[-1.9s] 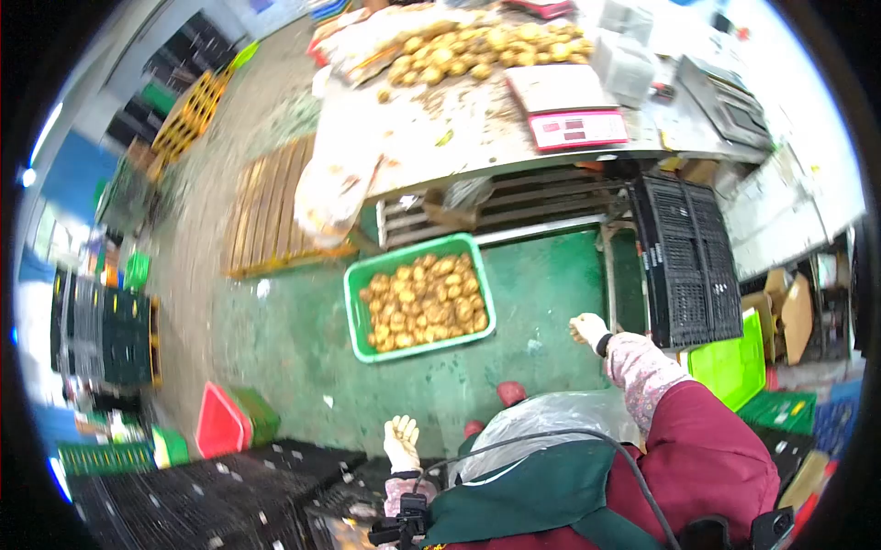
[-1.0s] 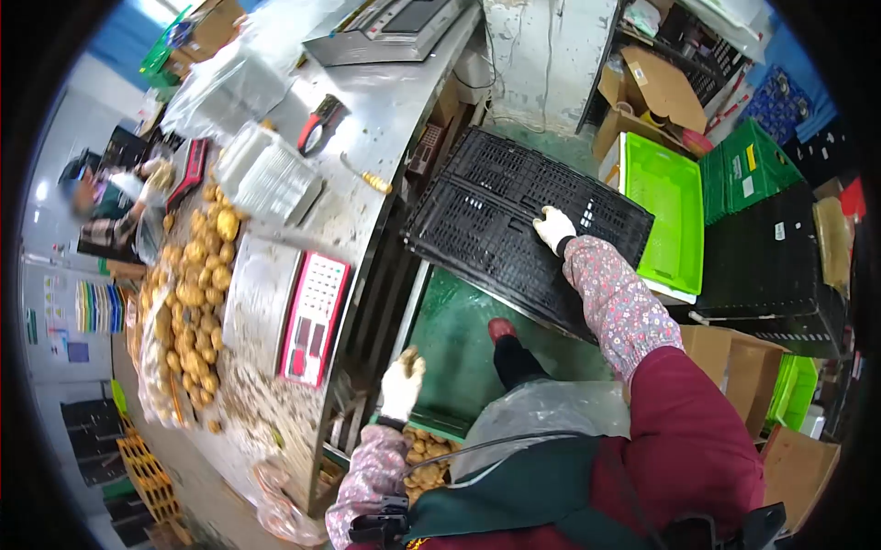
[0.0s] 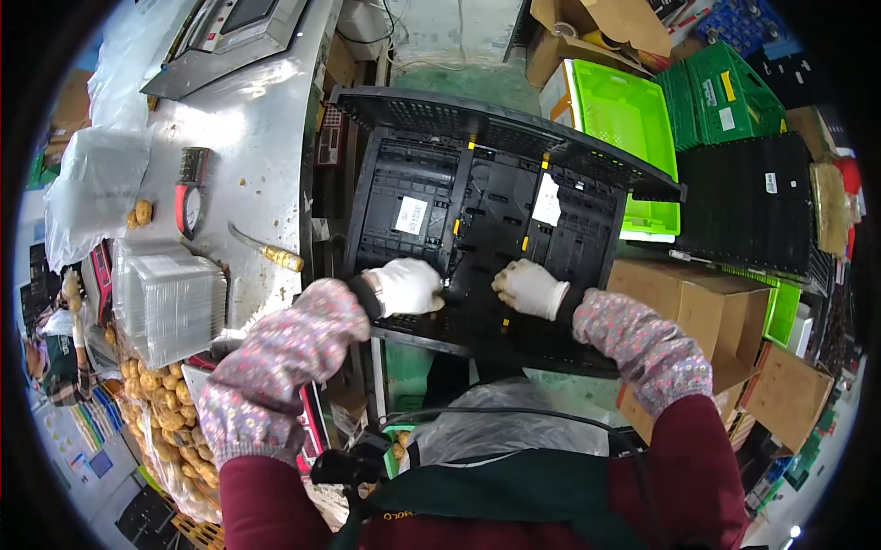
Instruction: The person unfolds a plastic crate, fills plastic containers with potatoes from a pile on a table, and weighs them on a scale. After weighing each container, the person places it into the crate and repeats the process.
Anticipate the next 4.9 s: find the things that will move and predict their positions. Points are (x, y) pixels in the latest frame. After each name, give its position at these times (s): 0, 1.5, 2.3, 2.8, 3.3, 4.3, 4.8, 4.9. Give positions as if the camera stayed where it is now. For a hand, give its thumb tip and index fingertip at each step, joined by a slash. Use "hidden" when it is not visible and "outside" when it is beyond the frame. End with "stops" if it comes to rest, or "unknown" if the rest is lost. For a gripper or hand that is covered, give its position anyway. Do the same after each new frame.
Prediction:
black folding plastic crate: (489, 227) (399, 323) (243, 271) stops
clear plastic clamshell container: hidden (138, 334) (225, 446) (221, 452) stops
large oval yellow potato: hidden (157, 344) (157, 344) (163, 353) (143, 422) (207, 504) (226, 476) (226, 475)
medium brown potato: hidden (155, 327) (155, 327) (155, 327) (155, 327) (155, 327) (169, 335) (169, 351)
left hand: (437, 302)/(427, 293) (104, 359)/(109, 345) (263, 468)/(246, 461) (254, 497)/(237, 497) (232, 486)/(218, 485) (215, 506)/(202, 499) (238, 472)/(219, 482) (233, 471)/(219, 478)
right hand: (503, 299)/(503, 291) (429, 393)/(449, 398) (162, 384)/(149, 370) (169, 354)/(150, 348) (124, 412)/(135, 416) (187, 475)/(190, 472) (166, 343)/(158, 332) (171, 332)/(161, 324)

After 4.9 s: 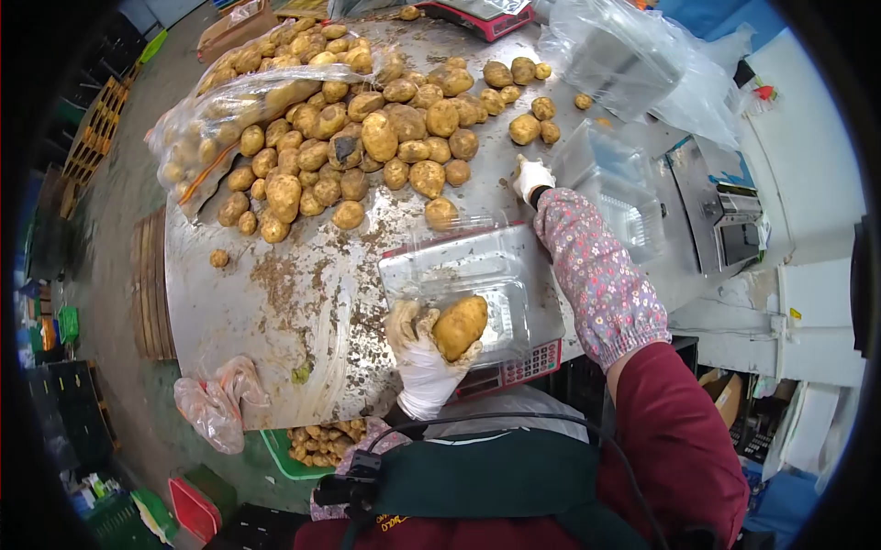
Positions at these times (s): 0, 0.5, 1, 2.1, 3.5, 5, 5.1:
clear plastic clamshell container: (475, 296) (475, 296) (475, 296) (515, 312) (667, 380) hidden hidden
clear plastic clamshell container: hidden hidden hidden hidden (624, 215) (495, 294) (495, 294)
large oval yellow potato: (460, 327) (459, 314) (458, 323) (497, 302) (667, 378) hidden hidden
medium brown potato: (518, 182) (506, 269) (504, 308) (534, 317) hidden hidden hidden
large round speckled potato: (427, 177) (427, 177) (427, 177) (427, 177) (427, 177) (513, 162) (529, 178)
medium round potato: (440, 213) (440, 213) (440, 213) (440, 213) (440, 213) (406, 190) (388, 193)
left hand: (476, 341)/(437, 307) (455, 324)/(438, 291) (344, 303)/(332, 282) (447, 329)/(446, 312) (605, 288)/(620, 271) (402, 166)/(413, 172) (369, 168)/(402, 172)
right hand: (524, 176)/(522, 155) (492, 282)/(506, 239) (576, 303)/(578, 289) (549, 361)/(542, 355) (656, 385)/(651, 389) (537, 129)/(482, 138) (557, 145)/(488, 151)

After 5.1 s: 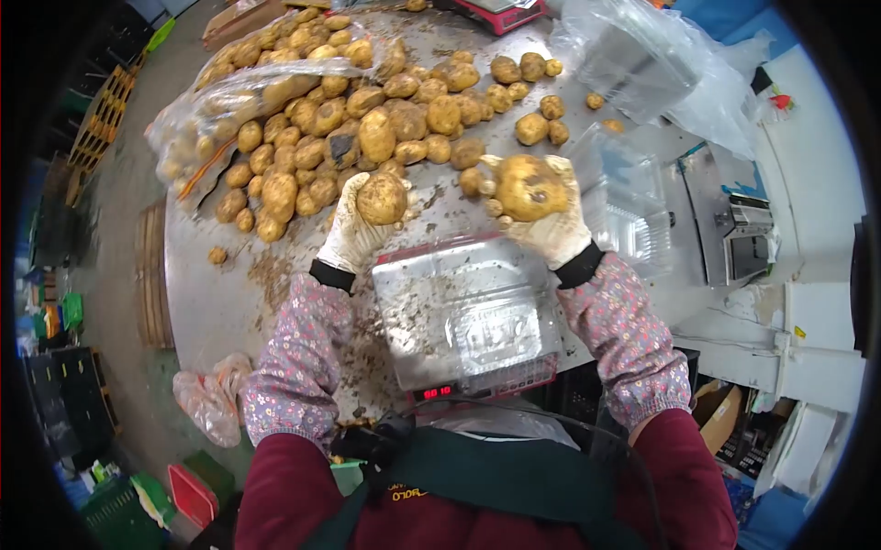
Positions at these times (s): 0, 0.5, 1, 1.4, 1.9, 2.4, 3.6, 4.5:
large round speckled potato: (530, 188) (540, 320) (517, 326) (507, 315) (511, 322) (516, 329) stops
medium round potato: (381, 198) (482, 342) stops
small round yellow potato: (344, 215) (344, 215) (344, 215) (345, 216) (351, 305) (550, 305) (472, 355) (472, 355)
left hand: (360, 173)/(396, 177) (500, 356)/(490, 334) (359, 281)/(351, 267) (357, 212)/(345, 209) (333, 280)/(352, 279) (339, 282)/(328, 271) (299, 340)/(270, 324) (503, 367)/(496, 327)
right hand: (560, 156)/(485, 160) (525, 352)/(523, 315) (507, 341)/(508, 305) (474, 315)/(464, 301) (354, 333)/(333, 277) (535, 303)/(551, 275) (626, 327)/(622, 311) (458, 188)/(473, 184)

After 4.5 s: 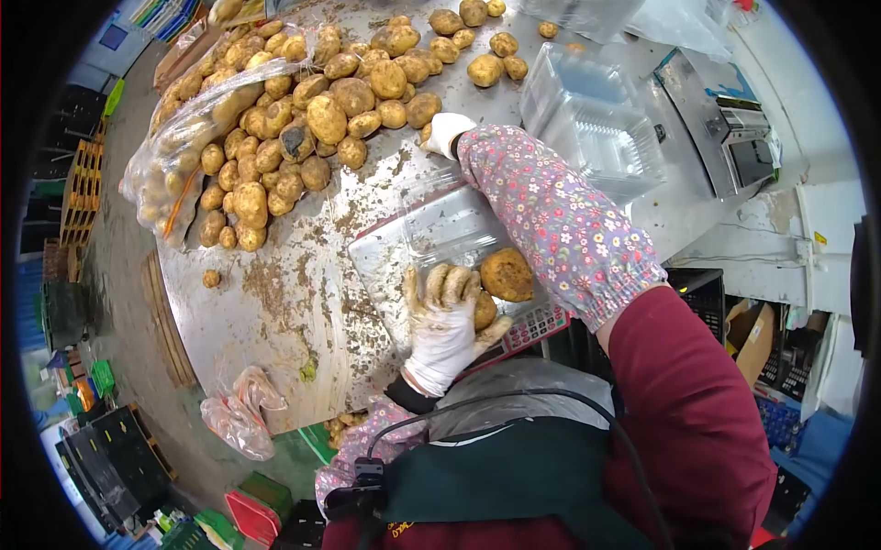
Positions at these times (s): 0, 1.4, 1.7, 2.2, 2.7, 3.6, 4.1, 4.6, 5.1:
clear plastic clamshell container: (468, 261) (471, 268) (481, 288) (488, 275) (669, 359) (649, 367) hidden hidden hidden
clear plastic clamshell container: hidden hidden hidden hidden hidden (495, 217) (472, 250) stops
large round speckled potato: (507, 274) (507, 274) (510, 283) (515, 285) (645, 387) hidden hidden hidden hidden
medium round potato: (482, 309) (482, 309) (471, 311) (473, 298) (658, 349) hidden hidden hidden hidden
small round yellow potato: (449, 312) (449, 312) (450, 304) (487, 280) (709, 343) hidden hidden hidden hidden
small round brown potato: (428, 135) (481, 290) (479, 276) (514, 265) (697, 373) hidden hidden hidden hidden
long yellow potato: (326, 118) (326, 118) (326, 118) (326, 118) (326, 118) (326, 118) (326, 118) (329, 117) (361, 145)
large dirty potato: (251, 203) (251, 203) (251, 203) (251, 203) (251, 203) (251, 203) (251, 203) (240, 210) (258, 262)
left hand: (500, 320)/(480, 277) (386, 250)/(418, 238) (438, 342)/(426, 328) (449, 329)/(437, 307) (702, 302)/(702, 276) (522, 319)/(527, 306) (312, 296)/(283, 278) (240, 203)/(225, 195) (227, 269)/(249, 234)
right hand: (420, 146)/(436, 139) (519, 271)/(501, 239) (556, 318)/(543, 320) (553, 322)/(545, 323) (699, 368)/(691, 335) (712, 300)/(718, 290) (339, 131)/(331, 93) (297, 122)/(305, 99) (330, 110)/(298, 130)

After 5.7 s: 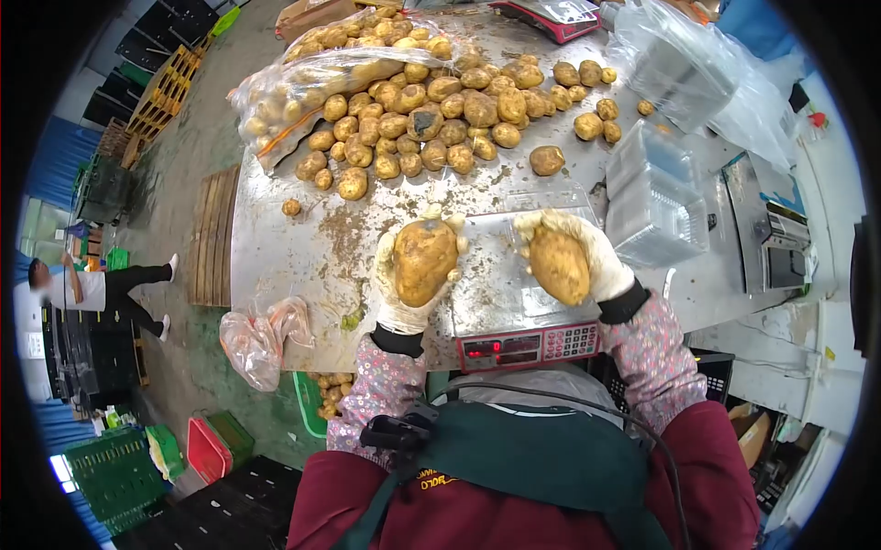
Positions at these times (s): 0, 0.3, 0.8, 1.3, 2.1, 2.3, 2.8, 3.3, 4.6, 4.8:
long yellow potato: (559, 264) (547, 276) (544, 283) stops
large dirty potato: (424, 260) (439, 276) (379, 323) hidden hidden hidden hidden hidden hidden hidden
plump yellow potato: (352, 184) (352, 184) (352, 184) (352, 184) (398, 154) (480, 147) (528, 179) (579, 264) (579, 276) (579, 276)
tiny round potato: (290, 208) (290, 208) (290, 208) (290, 208) (290, 206) (306, 196) (330, 187) (357, 177) stops
small oval potato: (324, 179) (324, 179) (324, 179) (324, 179) (324, 179) (324, 179) (324, 179) (324, 179) (324, 179) (384, 194)
left hand: (381, 236)/(431, 209) (435, 288)/(436, 235) (407, 344)/(353, 288) (324, 336)/(309, 322) (296, 204)/(278, 195) (315, 192)/(303, 186) (383, 171)/(364, 149) (562, 308)/(560, 268) (408, 207)/(391, 195) (396, 194)/(372, 181)
right hand: (550, 218)/(522, 223) (544, 267)/(545, 254) (436, 285)/(426, 275) (367, 222)/(371, 218) (392, 122)/(376, 147) (471, 128)/(461, 129) (546, 144)/(513, 151) (575, 261)/(596, 234) (603, 278)/(608, 263) (594, 270)/(596, 252)

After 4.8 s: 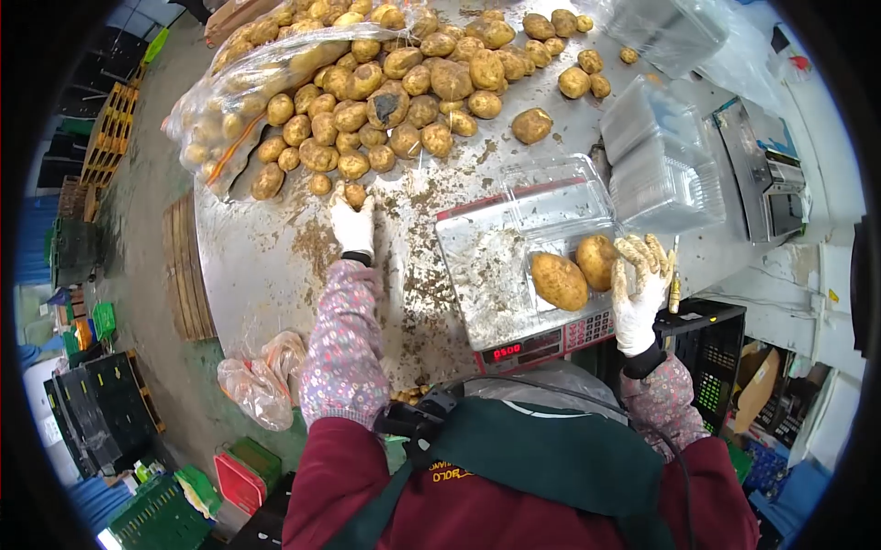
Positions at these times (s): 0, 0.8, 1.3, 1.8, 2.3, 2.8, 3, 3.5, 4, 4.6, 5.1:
clear plastic clamshell container: (564, 247) (564, 247) (564, 247) (583, 274) (570, 268) (631, 285) (688, 336) (684, 420) (625, 418) (700, 399) hidden
clear plastic clamshell container: hidden hidden hidden hidden hidden hidden hidden (675, 185) (711, 183) (560, 253) (538, 253)
long yellow potato: (559, 280) (559, 280) (559, 280) (568, 289) (546, 278) (606, 274) (675, 318) (689, 410) (632, 411) hidden hidden
plump yellow potato: (597, 261) (597, 261) (597, 261) (600, 268) (587, 260) (623, 302) (667, 355) (669, 425) (614, 420) hidden hidden
small oval potato: (355, 195) (592, 246) (601, 258) (600, 258) (578, 251) (663, 275) hidden hidden hidden hidden hidden
left hand: (370, 196)/(339, 186) (587, 250)/(587, 223) (458, 219)/(448, 196) (566, 273)/(550, 236) (535, 316)/(530, 312) (602, 274)/(600, 255) (667, 305)/(678, 284) (689, 200)/(685, 191) (719, 193)/(716, 190) (577, 339)/(584, 313) (442, 259)/(441, 242)
right hand: (620, 265)/(622, 246) (642, 280)/(645, 263) (650, 277)/(656, 258) (651, 285)/(645, 274) (625, 300)/(623, 289) (690, 299)/(670, 284) (721, 339)/(706, 305) (702, 427)/(697, 417) (651, 419)/(634, 419) (639, 166)/(632, 149) (509, 110)/(516, 120)

